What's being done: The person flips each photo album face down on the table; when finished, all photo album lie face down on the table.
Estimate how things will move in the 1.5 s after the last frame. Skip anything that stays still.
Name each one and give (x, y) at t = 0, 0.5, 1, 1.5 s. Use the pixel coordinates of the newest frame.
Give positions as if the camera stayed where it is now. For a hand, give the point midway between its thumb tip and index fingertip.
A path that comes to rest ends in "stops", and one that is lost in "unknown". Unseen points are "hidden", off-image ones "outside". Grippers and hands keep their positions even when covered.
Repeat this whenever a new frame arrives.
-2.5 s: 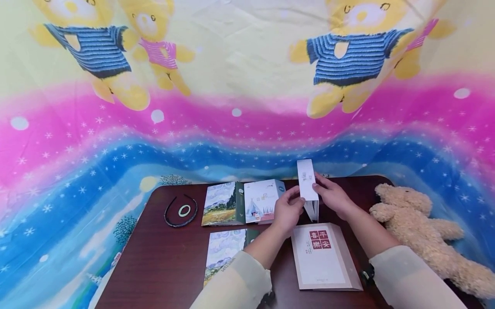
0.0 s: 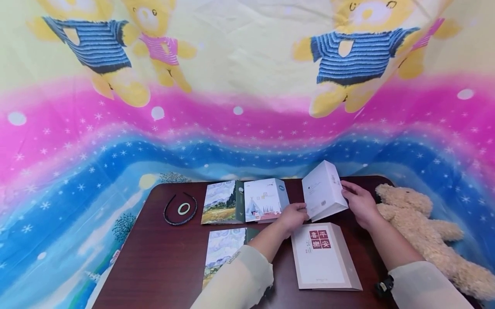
right hand: (345, 185) (347, 188) (344, 193) (340, 196)

